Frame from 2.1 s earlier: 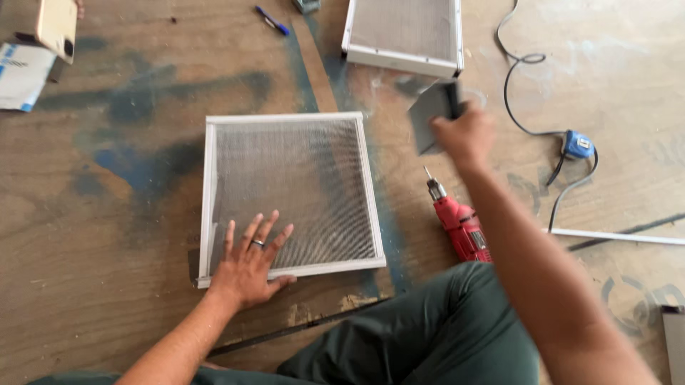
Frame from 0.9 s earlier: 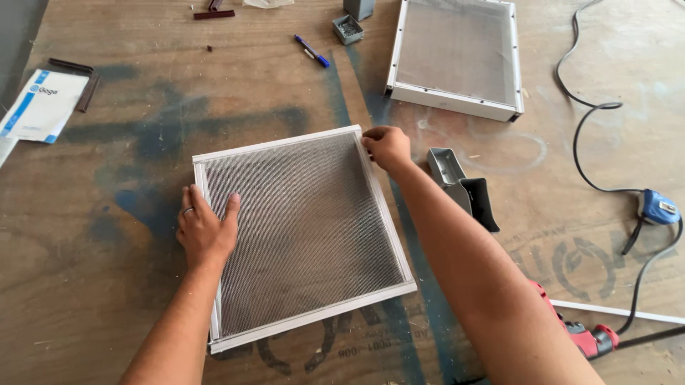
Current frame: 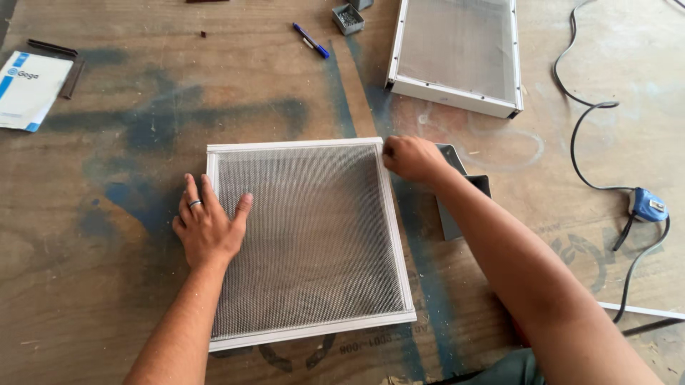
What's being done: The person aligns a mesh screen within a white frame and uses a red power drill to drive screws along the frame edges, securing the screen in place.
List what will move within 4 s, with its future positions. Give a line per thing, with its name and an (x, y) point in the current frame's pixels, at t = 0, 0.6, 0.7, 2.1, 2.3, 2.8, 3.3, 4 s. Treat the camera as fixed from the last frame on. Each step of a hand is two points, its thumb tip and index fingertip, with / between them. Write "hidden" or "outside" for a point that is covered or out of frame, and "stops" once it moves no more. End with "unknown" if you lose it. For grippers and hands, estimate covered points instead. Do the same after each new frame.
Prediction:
white frame with mesh screen: (305, 237) (305, 237) (304, 235) (303, 237) (304, 236) (301, 235) (294, 223) (305, 219)
left hand: (249, 198)/(201, 178) (246, 196)/(203, 177) (246, 196)/(203, 177) (249, 196)/(202, 176) (248, 196)/(202, 175) (246, 194)/(201, 172) (232, 210)/(192, 188) (209, 303)/(205, 298)
right hand: (386, 159)/(389, 153) (434, 108)/(431, 102) (406, 149)/(403, 139) (388, 176)/(397, 179) (386, 175)/(396, 171) (422, 142)/(425, 122) (407, 259)/(404, 255) (403, 275)/(405, 261)

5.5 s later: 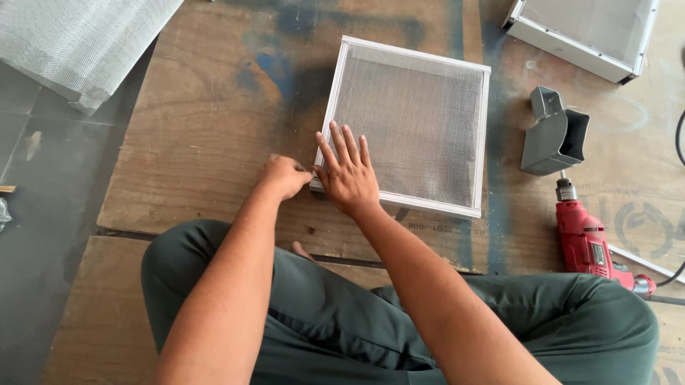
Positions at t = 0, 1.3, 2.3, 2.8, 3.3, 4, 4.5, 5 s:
left hand: (314, 173)/(306, 168) (314, 177)/(294, 171) (305, 185)/(290, 177) (300, 196)/(308, 183) (306, 196)/(310, 184) (303, 177)/(303, 171) (311, 163)/(306, 154) (316, 162)/(312, 141)
right hand: (313, 166)/(318, 129) (315, 164)/(323, 129) (320, 162)/(329, 129) (320, 162)/(330, 130) (321, 162)/(330, 130) (339, 153)/(342, 132) (562, 95)/(543, 99) (603, 141)/(609, 116)

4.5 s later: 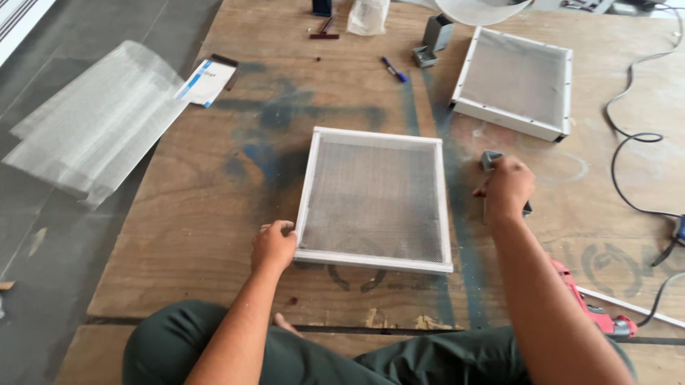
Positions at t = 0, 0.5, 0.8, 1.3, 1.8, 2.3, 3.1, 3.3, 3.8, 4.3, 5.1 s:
red power drill: (565, 283) (565, 283) (565, 283) (554, 273) (574, 261) (522, 273) (459, 310) (455, 306) (500, 326) (503, 297) (541, 210)
small black screw: hidden hidden hidden hidden hidden hidden (383, 211) (379, 205) (409, 204) (396, 219) hidden
left hand: (295, 234)/(291, 226) (300, 233)/(294, 214) (357, 227)/(358, 207) (491, 196)/(489, 188) (505, 181)/(496, 179) (399, 186)/(403, 186) (372, 203)/(386, 205) (391, 219)/(416, 227) (437, 214)/(440, 229) (410, 205)/(422, 217) (374, 227)/(364, 217)
right hand: (504, 158)/(489, 161) (549, 192)/(548, 171) (535, 209)/(539, 196) (502, 283)/(527, 253) (524, 260)/(555, 242) (455, 274)/(469, 242) (419, 302)/(432, 264) (416, 298)/(430, 260) outside/(479, 263) (499, 335)/(504, 264) (554, 225)/(521, 207)

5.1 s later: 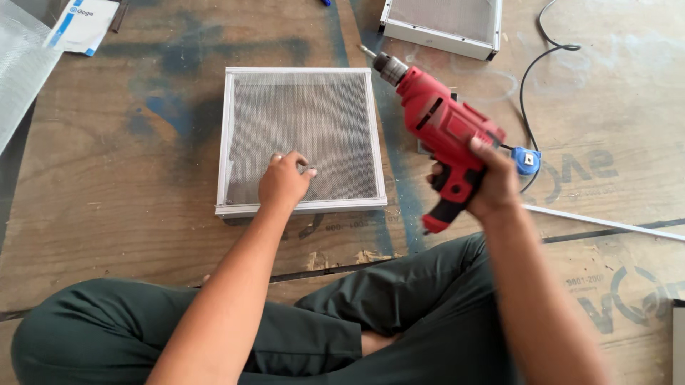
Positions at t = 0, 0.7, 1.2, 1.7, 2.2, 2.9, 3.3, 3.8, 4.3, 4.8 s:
red power drill: (444, 123) (419, 161) (380, 191) (376, 194) (406, 187) (428, 182) (428, 182) (419, 179) (416, 177) (409, 176)
small black screw: hidden hidden (285, 179) hidden hidden (373, 200) (372, 203) hidden hidden hidden
left hand: (312, 172)/(301, 163) (303, 171)/(300, 163) (291, 181)/(283, 174) (273, 178)/(279, 175) (323, 198)/(320, 192) (378, 208)/(373, 200) (371, 215)/(371, 203) (367, 205)/(366, 201) (364, 213)/(366, 202) (362, 213)/(367, 200)
right hand: (474, 143)/(447, 130) (444, 181)/(429, 165) (403, 211)/(391, 174) (396, 217)/(385, 176) (431, 217)/(408, 161) (444, 208)/(425, 155) (443, 209)/(426, 158) (436, 206)/(419, 155) (430, 205)/(420, 156) (430, 204)/(412, 153)

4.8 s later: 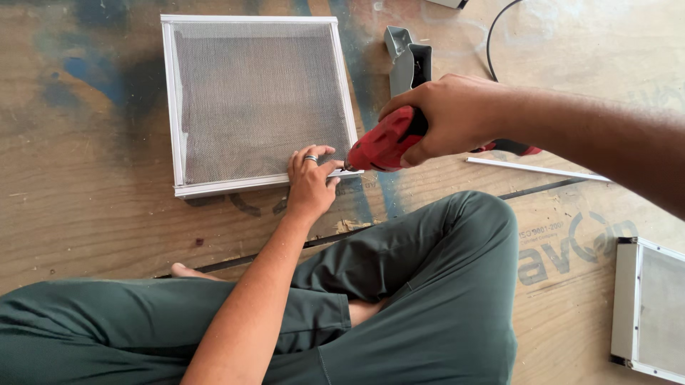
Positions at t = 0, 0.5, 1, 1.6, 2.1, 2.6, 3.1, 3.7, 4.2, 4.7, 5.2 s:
red power drill: (389, 140) (384, 141) (383, 144) (380, 147) (377, 144) (376, 146) (376, 145) (373, 153) (375, 150) (374, 151) (469, 82)
left hand: (337, 181)/(342, 167) (338, 180)/(342, 166) (339, 179)/(342, 167) (340, 179)/(342, 166) (333, 177)/(333, 165) (324, 178)/(334, 172) (325, 177)/(335, 172) (329, 177)/(335, 173) (330, 177)/(335, 172) (325, 177)/(332, 172) (339, 157)/(341, 139)
right hand: (412, 169)/(389, 115) (406, 172)/(386, 120) (410, 174)/(384, 124) (405, 175)/(381, 127) (402, 170)/(375, 125) (403, 171)/(373, 130) (402, 173)/(372, 126) (405, 173)/(369, 135) (402, 172)/(370, 136) (405, 176)/(369, 134) (479, 98)/(476, 70)

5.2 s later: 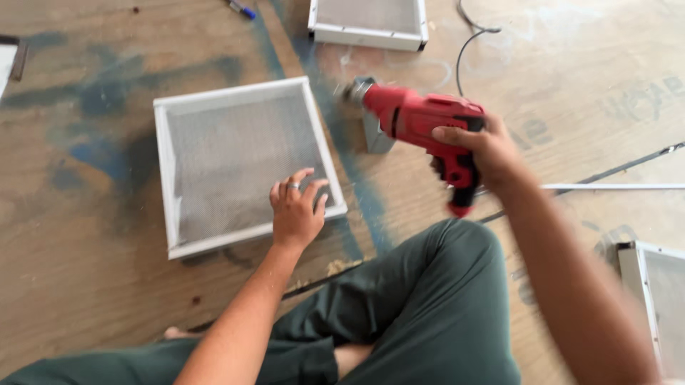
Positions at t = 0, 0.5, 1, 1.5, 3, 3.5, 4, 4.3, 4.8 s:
red power drill: (426, 121) (464, 135) (457, 126) (454, 127) (323, 209) (347, 187) (323, 198) (318, 198) (297, 202)
small black screw: hidden hidden hidden hidden (230, 199) (244, 209) (267, 222) stops
left hand: (325, 200)/(325, 183) (376, 129)/(374, 118) (366, 121)/(366, 121) (372, 112)/(368, 109) (214, 203)/(223, 198) (242, 218)/(248, 216) (282, 248)/(277, 213) stops
right hand: (436, 135)/(433, 109) (477, 145)/(456, 140) (471, 136)/(450, 132) (467, 137)/(447, 132) (341, 226)/(330, 191) (361, 203)/(353, 164) (331, 214)/(323, 175) (324, 216)/(320, 171) (303, 223)/(297, 181)

